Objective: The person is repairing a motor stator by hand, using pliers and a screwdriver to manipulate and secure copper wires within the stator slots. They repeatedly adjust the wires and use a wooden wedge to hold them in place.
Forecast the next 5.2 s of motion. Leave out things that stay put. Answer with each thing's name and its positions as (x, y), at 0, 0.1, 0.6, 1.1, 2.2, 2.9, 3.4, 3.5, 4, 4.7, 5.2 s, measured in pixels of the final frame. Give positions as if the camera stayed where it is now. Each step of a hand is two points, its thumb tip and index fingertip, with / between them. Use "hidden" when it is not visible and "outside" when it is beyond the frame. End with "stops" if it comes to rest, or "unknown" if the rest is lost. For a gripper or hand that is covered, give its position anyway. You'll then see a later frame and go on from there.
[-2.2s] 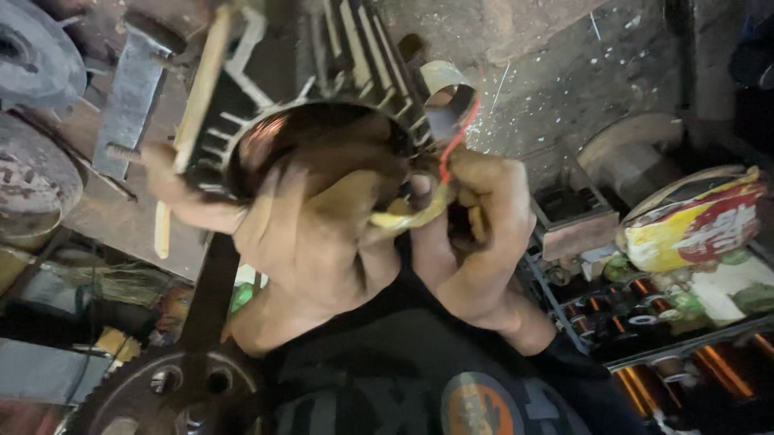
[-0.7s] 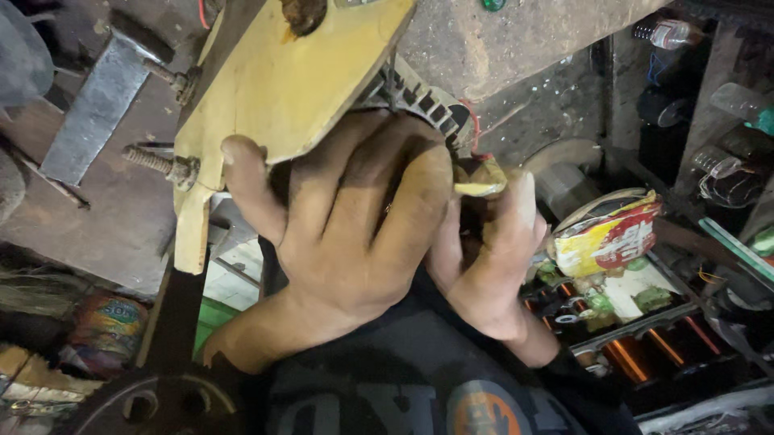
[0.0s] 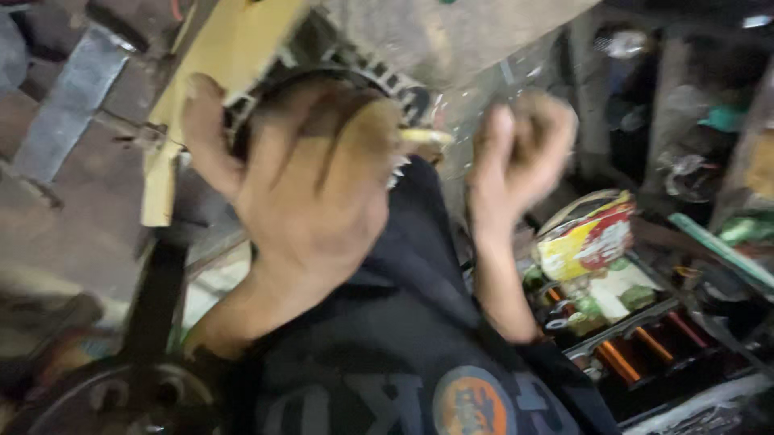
finned motor stator with copper windings: (321, 97) (313, 110) (304, 161) (395, 145) (355, 163) (307, 136) (310, 136) (314, 135) (299, 119) (311, 119) (302, 101)
small green-handled screwdriver: hidden hidden outside (519, 157) (416, 176) (408, 177) (410, 186) (415, 187) (389, 174) (497, 132) outside
red lead wire with yellow sleeve: (426, 138) (424, 119) (445, 20) (445, 20) (415, 82) (391, 129) (390, 151) (391, 156) (365, 138) (372, 63) (424, 84)
left hand: (368, 136)/(372, 122) (398, 168)/(374, 124) (392, 222)/(387, 200) (361, 184)/(351, 162) (377, 184)/(364, 162) (369, 163)/(369, 156) (382, 169)/(372, 164) (381, 170)/(370, 161) (370, 158)/(351, 153) (358, 143)/(358, 131) (396, 142)/(387, 122)
right hand: (496, 113)/(519, 109) (490, 26)/(510, 11) (433, 1)/outside (536, 157)/(516, 127) (443, 218)/(437, 204) (428, 221)/(423, 196) (441, 233)/(433, 208) (444, 224)/(433, 196) (410, 210)/(406, 190) (477, 175)/(486, 156) (464, 12)/outside

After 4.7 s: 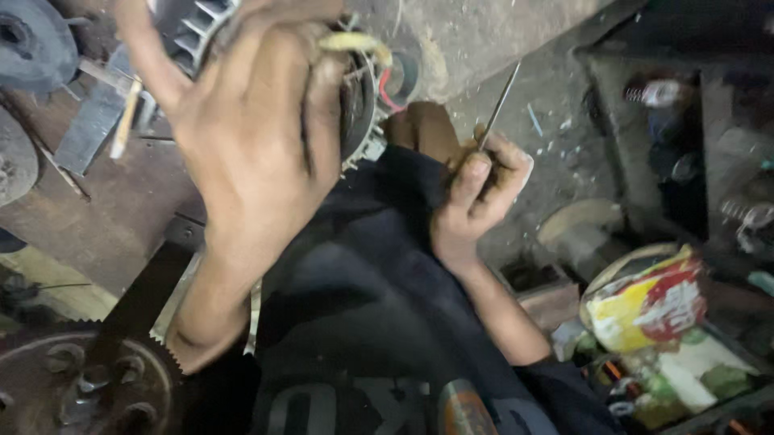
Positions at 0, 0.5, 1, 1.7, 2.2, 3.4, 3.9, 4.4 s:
finned motor stator with copper windings: (284, 73) (273, 50) (284, 72) (284, 72) (276, 70) (261, 87) (244, 86) (244, 86)
small green-handled screwdriver: (493, 121) outside (446, 11) stops
red lead wire with yellow sleeve: (358, 45) (408, 62) outside outside outside outside outside outside
left hand: (311, 65)/(317, 63) (356, 75)/(339, 43) (252, 183)/(217, 174) (206, 171)/(158, 171) (252, 147)/(219, 177) (246, 141)/(189, 155) (362, 178)/(333, 137) (353, 242)/(314, 230)
right hand: (473, 163)/(483, 147) (451, 5)/outside outside (384, 7)/outside (362, 108)/(335, 95) (395, 163)/(396, 153) (484, 149)/(492, 120) outside

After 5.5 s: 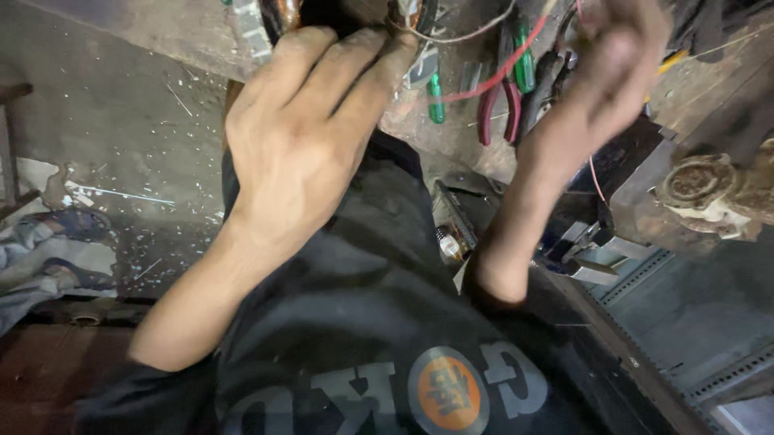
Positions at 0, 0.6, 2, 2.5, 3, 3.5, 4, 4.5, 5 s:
finned motor stator with copper windings: (339, 18) (364, 8) (340, 18) (340, 18) (340, 18) (340, 18) (347, 8) (352, 7) (332, 2)
red-handled pliers: (499, 91) (500, 58) (514, 55) (502, 89) stops
red lead wire with yellow sleeve: (544, 12) (508, 2) (508, 2) (508, 2) (523, 34) (537, 79) (538, 56) (509, 32) hidden
left hand: (360, 104)/(391, 54) (351, 83)/(383, 49) outside (259, 64)/(242, 32) (318, 137)/(315, 109) (368, 147)/(401, 66) (396, 107)/(416, 57) (366, 30)/outside (379, 103)/(398, 36)
right hand: (596, 38)/(595, 25) (467, 84)/(501, 66) (498, 31)/(521, 27) outside (541, 35)/(524, 31) (532, 88)/(532, 75) (558, 62)/(564, 50) (517, 34)/(531, 23) (412, 53)/outside

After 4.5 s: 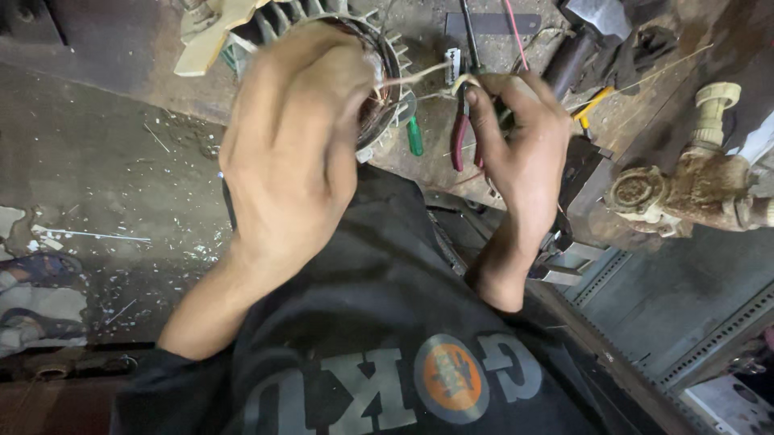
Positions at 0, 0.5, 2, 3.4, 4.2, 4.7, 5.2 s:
finned motor stator with copper windings: (339, 79) (319, 69) (331, 82) (326, 76) (305, 61) (325, 60) (321, 66)
left hand: (352, 97)/(362, 73) (363, 151)/(378, 100) (321, 143)/(319, 119) (257, 112)/(247, 99) (394, 126)/(403, 66) (355, 52)/(326, 44) (368, 195)/(385, 146)
right hand: (472, 85)/(483, 76) (387, 105)/(391, 57) (490, 137)/(494, 132) (681, 95)/(697, 78) (525, 107)/(497, 84) outside (540, 198)/(533, 198)

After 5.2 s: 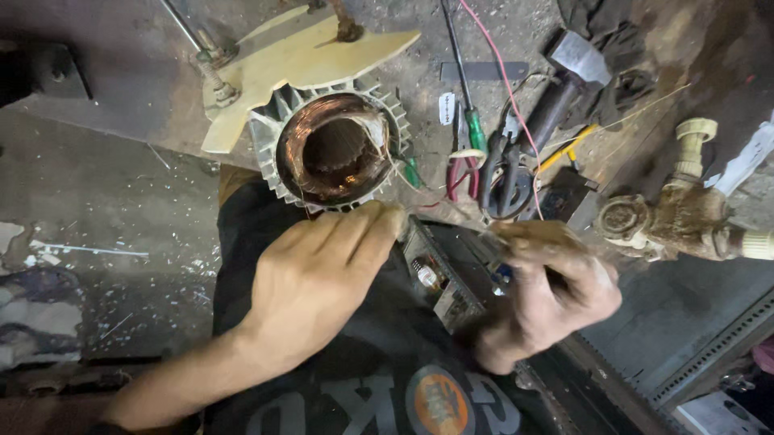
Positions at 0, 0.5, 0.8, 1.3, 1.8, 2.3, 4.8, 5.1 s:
finned motor stator with copper windings: (335, 145) (335, 145) (337, 135) (329, 119) (327, 127) (342, 141) (314, 80) (317, 119)
left hand: (373, 241)/(389, 200) (342, 157)/(387, 110) (353, 196)/(380, 158) (373, 174)/(383, 157) (379, 168)/(390, 142) (366, 222)/(359, 178) (358, 153)/(372, 117) (348, 194)/(346, 133)
right hand: (526, 245)/(521, 243) (541, 195)/(548, 197) (514, 173)/(521, 178) (523, 229)/(534, 229) (511, 222)/(521, 225) (448, 169)/(461, 151) (369, 143)/(384, 119) (362, 194)/(377, 167)

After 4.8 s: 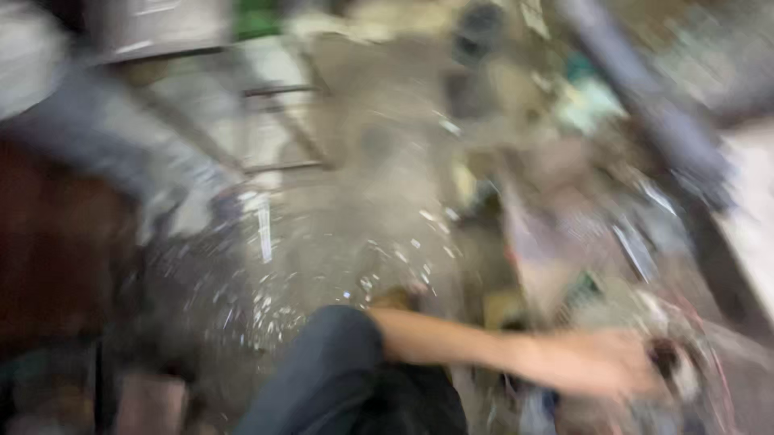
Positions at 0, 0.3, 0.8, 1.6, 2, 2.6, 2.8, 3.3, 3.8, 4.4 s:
finned motor stator with copper windings: (653, 350) (641, 364) (605, 352) (616, 346) (633, 349) (633, 349) (633, 349) (633, 349) (625, 349) (632, 359)
small green-handled screwdriver: hidden hidden outside outside outside outside outside outside outside (631, 409)
left hand: (629, 405)/(673, 401) (607, 415)/(658, 388) (578, 408)/(621, 381) (593, 407)/(624, 379) (587, 431)/outside outside outside (578, 431)/outside (675, 348)/(725, 310) (677, 313)/(737, 328)
right hand: (603, 411)/(621, 412) (570, 428)/(590, 429) (557, 431)/(583, 429) (583, 424)/(618, 426) outside outside outside outside (586, 415)/(619, 416) (541, 396)/(575, 397)

